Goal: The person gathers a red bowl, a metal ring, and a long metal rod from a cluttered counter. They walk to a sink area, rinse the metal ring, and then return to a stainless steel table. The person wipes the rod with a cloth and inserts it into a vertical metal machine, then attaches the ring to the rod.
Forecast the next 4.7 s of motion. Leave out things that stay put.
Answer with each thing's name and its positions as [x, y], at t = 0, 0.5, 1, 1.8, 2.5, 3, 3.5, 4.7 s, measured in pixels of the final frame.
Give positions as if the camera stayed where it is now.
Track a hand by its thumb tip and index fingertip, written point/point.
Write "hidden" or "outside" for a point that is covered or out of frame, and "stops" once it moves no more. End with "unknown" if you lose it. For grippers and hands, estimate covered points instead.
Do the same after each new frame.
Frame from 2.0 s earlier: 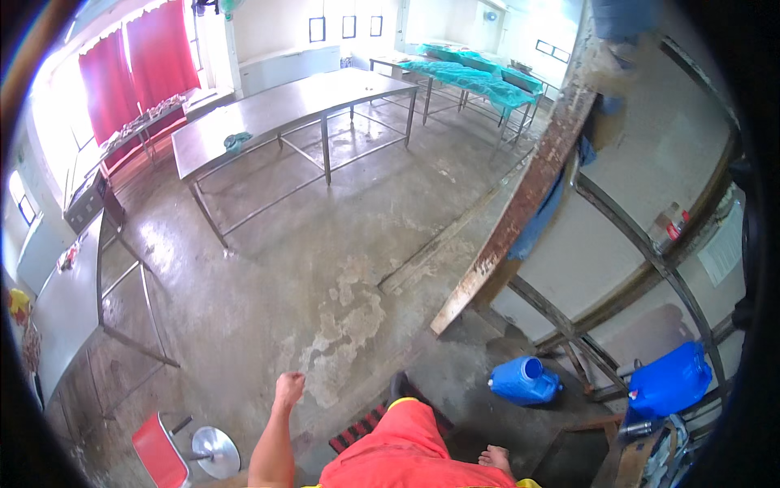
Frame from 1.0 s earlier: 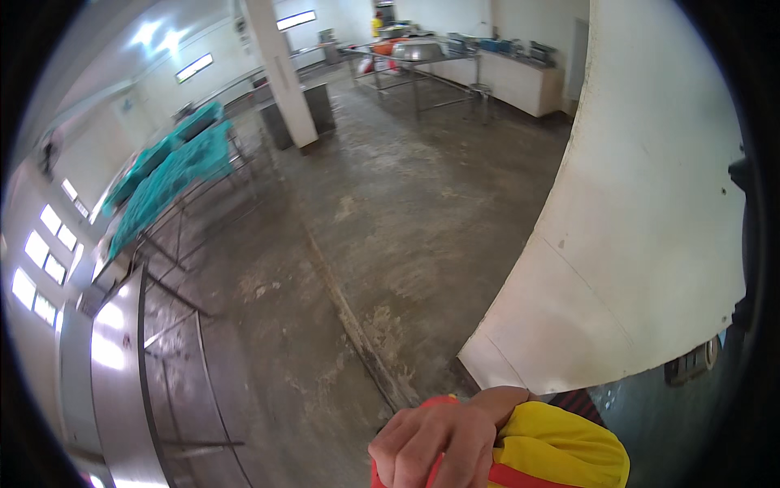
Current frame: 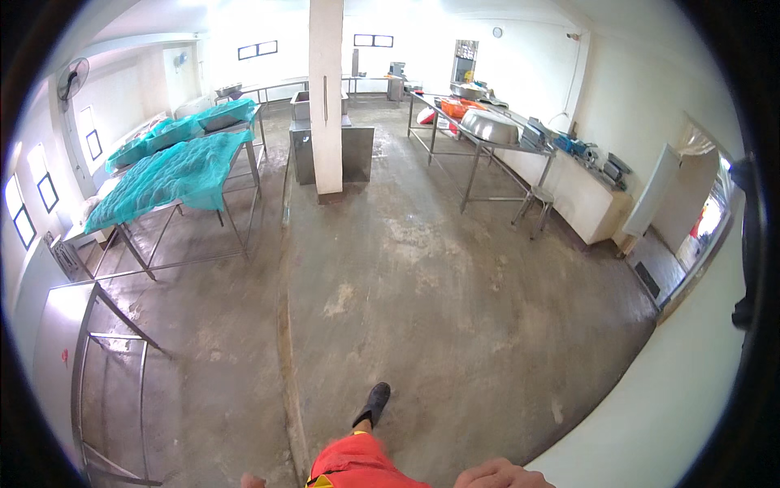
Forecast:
left hand: [269, 483]/[268, 483] [394, 300]/[391, 305] [468, 297]/[467, 300] [611, 161]/[613, 166] [617, 140]/[617, 141] [605, 132]/[605, 133] [602, 128]/[602, 129] [588, 159]/[588, 160]
right hand: outside [598, 258]/[579, 254] [638, 182]/[632, 181] unknown

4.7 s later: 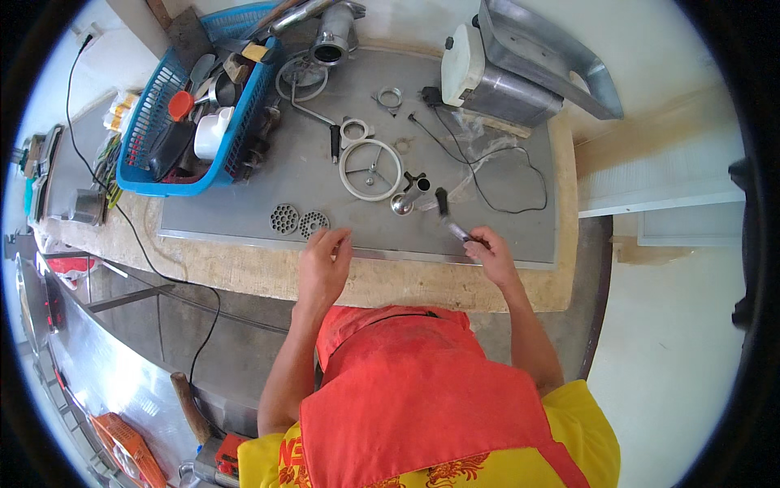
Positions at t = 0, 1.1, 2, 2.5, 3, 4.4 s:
metal crank handle with black grip: [409, 195] [459, 204] [460, 244] [461, 240] [485, 245] [484, 258]
metal piston disc with white gasket: [370, 170] [390, 188] [479, 237] [475, 232] [506, 237] [515, 249]
small shiny metal ring: [389, 99] [389, 99] [389, 99] [389, 99] [388, 105] [463, 225]
left hand: [350, 240]/[348, 231] [374, 184]/[366, 169] [362, 153]/[361, 147] [368, 157]/[367, 150] [393, 120]/[392, 116] [170, 149]/[166, 119]
right hand: [467, 244]/[469, 237] [447, 190]/[451, 191] [473, 213]/[464, 218] [475, 212]/[459, 210] [497, 211]/[482, 214] [504, 235]/[489, 226]

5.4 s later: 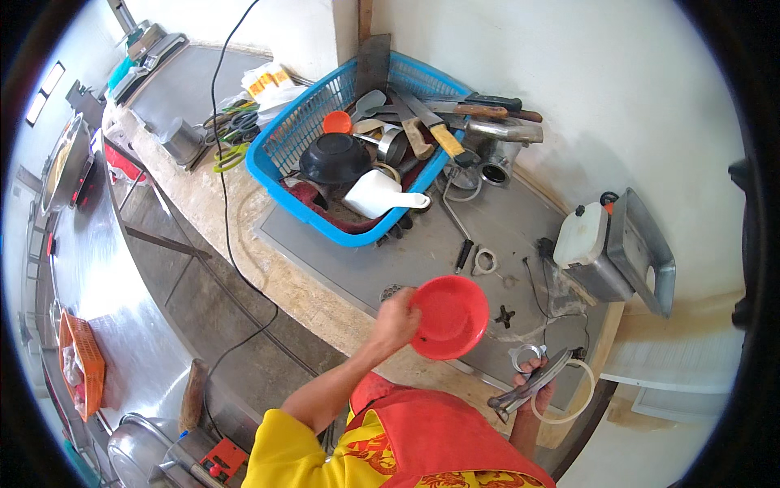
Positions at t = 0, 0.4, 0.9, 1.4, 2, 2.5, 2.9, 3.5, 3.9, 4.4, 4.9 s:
metal crank handle with black grip: [530, 387] [533, 391] [531, 392] [528, 408] [528, 400] [531, 402] [538, 400] [539, 408] stops
metal piston disc with white gasket: [555, 386] [555, 391] [555, 390] [554, 411] [552, 388] [555, 394] [560, 393] [564, 402] stops
small shiny metal ring: [528, 357] [530, 366] [532, 363] [536, 378] [531, 371] [535, 375] [539, 374] [547, 385] stops
red bowl with black outside: [447, 317] [458, 300] [458, 300] [458, 300] [458, 300] [458, 300] [458, 300] [458, 300] [458, 300] [454, 297] [364, 108]
red bowl with black outside: [334, 160] [334, 160] [334, 160] [334, 160] [334, 160] [334, 160] [352, 158] [309, 129] [486, 354] [503, 347] [503, 347]
white plastic scraper: hidden hidden hidden hidden [346, 172] [430, 250] [416, 253] stops
left hand: [413, 305]/[417, 289] [435, 289]/[432, 277] [286, 175]/[290, 169] [283, 153]/[283, 150] [326, 188]/[331, 172] [435, 268]/[440, 258] [350, 167]/[358, 131] [278, 136]/[282, 116] [465, 335]/[466, 317] [450, 338]/[457, 326] [304, 117]/[315, 107]
right hand: [554, 377]/[546, 362] [555, 378]/[548, 367] [557, 387]/[549, 372] [552, 403]/[545, 387] [550, 385]/[541, 376] [550, 395]/[545, 383] [555, 393]/[549, 380] [561, 402]/[556, 391] stops

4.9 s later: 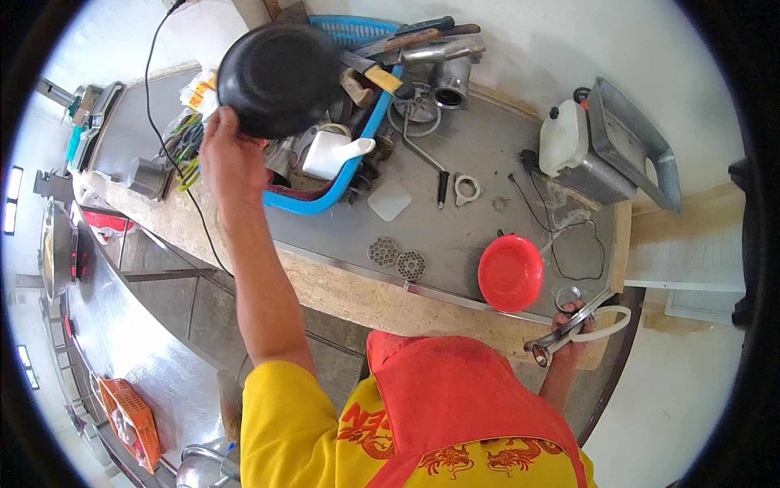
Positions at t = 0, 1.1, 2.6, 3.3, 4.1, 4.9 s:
metal crank handle with black grip: [568, 331] [568, 337] [597, 356] outside outside outside
metal piston disc with white gasket: [595, 318] [591, 323] [601, 341] outside outside outside
small shiny metal ring: [569, 299] [570, 305] [581, 346] outside hidden hidden
red bowl with black outside: [279, 81] [278, 147] [278, 147] hidden hidden hidden
red bowl with black outside: [511, 273] [511, 273] [534, 372] outside outside outside
white plastic scraper: [390, 200] [387, 193] [513, 362] outside outside outside
left hand: [224, 113]/[233, 99] [394, 206]/[393, 179] [499, 376]/[493, 361] outside outside outside
right hand: [590, 317]/[583, 303] [590, 323]/[581, 310] [603, 342]/[592, 336] outside outside outside

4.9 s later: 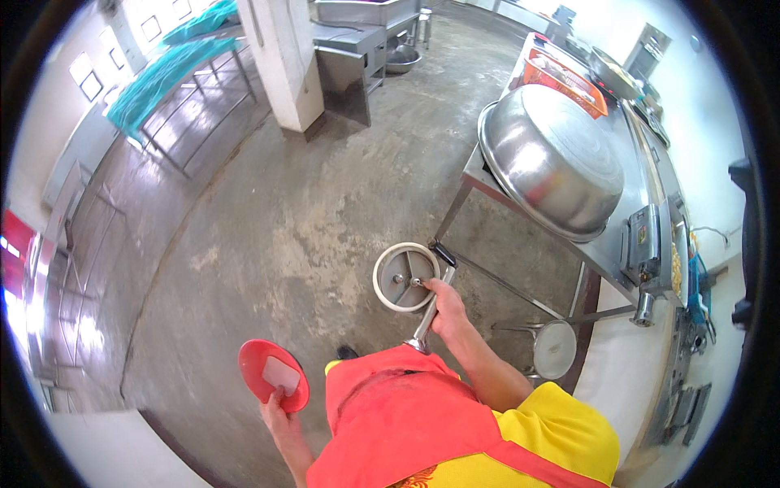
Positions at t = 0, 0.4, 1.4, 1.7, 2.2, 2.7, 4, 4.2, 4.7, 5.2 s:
metal crank handle with black grip: [433, 305] [414, 243] [460, 126] [465, 102] [485, 51] [497, 38] [530, 24] [534, 24] [553, 31] [570, 41]
metal piston disc with white gasket: [406, 277] [403, 212] [473, 111] [479, 94] [488, 46] [501, 36] [535, 25] [540, 25] [557, 32] [573, 43]
small shiny metal ring: hidden hidden [453, 117] [462, 96] [477, 47] [492, 36] [529, 24] [535, 25] hidden hidden
red bowl with black outside: [274, 376] [256, 230] [366, 54] [410, 24] [421, 19] [444, 7] [500, 2] [517, 2] [522, 13] [548, 20]
white plastic scraper: [280, 375] [260, 234] [365, 63] [409, 33] [419, 26] [442, 13] [497, 6] [515, 5] [520, 16] [546, 23]
left hand: [279, 390]/[270, 377] [252, 245]/[246, 234] [357, 65]/[357, 63] [401, 33]/[403, 33] [415, 24]/[413, 25] [439, 12]/[438, 12] [495, 5]/[495, 4] [512, 4]/[512, 4] [518, 15]/[517, 16] [544, 22]/[544, 22]
right hand: [426, 280]/[419, 279] [413, 217]/[404, 218] [474, 113]/[469, 116] [480, 95]/[476, 98] [490, 47]/[487, 48] [503, 36]/[500, 37] [535, 24]/[534, 26] [540, 24]/[540, 27] [558, 31]/[557, 33] [574, 41]/[574, 44]

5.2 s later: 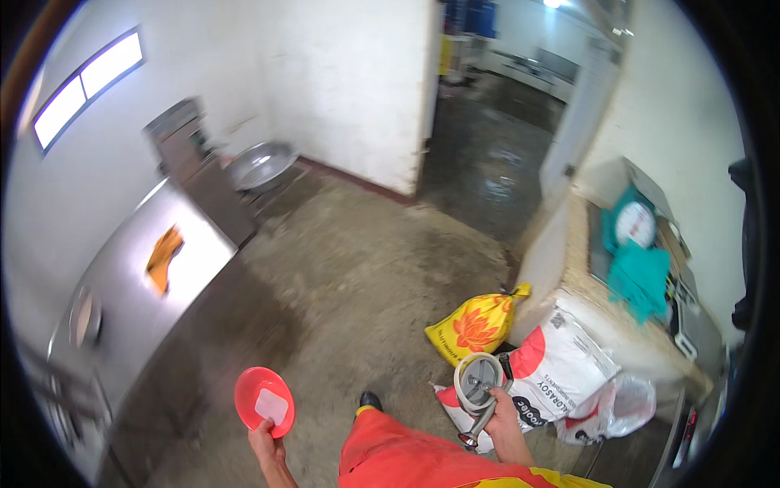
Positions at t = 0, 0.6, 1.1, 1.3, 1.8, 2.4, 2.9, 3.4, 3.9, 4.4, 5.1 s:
metal crank handle with black grip: [486, 414] [490, 286] [498, 192] [505, 180] [538, 144] [537, 121] [539, 111] [526, 101] [507, 87] [495, 73] [458, 57]
metal piston disc with white gasket: [479, 381] [494, 263] [496, 179] [508, 170] [529, 144] [536, 116] [541, 107] [524, 98] [501, 85] [490, 72] [454, 57]
red bowl with black outside: [264, 401] [413, 223] [422, 171] [450, 145] [497, 120] [494, 115] [506, 89] [495, 91] [479, 84] [468, 64] [438, 60]
white plastic scraper: [271, 406] [415, 227] [423, 173] [450, 147] [496, 121] [494, 116] [505, 89] [495, 91] [480, 84] [467, 64] [439, 61]
left hand: [271, 420]/[261, 406] [406, 226]/[406, 222] [418, 172]/[417, 170] [445, 142]/[445, 145] [492, 118]/[492, 120] [491, 115]/[490, 117] [501, 88]/[502, 89] [493, 90]/[492, 91] [478, 83]/[476, 84] [466, 64]/[464, 64] [440, 60]/[436, 60]
right hand: [493, 390]/[484, 381] [499, 271]/[495, 268] [503, 183]/[498, 181] [515, 172]/[511, 171] [531, 145]/[528, 144] [537, 115]/[534, 116] [542, 107]/[540, 108] [527, 98]/[526, 100] [505, 85]/[504, 86] [493, 72]/[493, 72] [455, 56]/[454, 56]

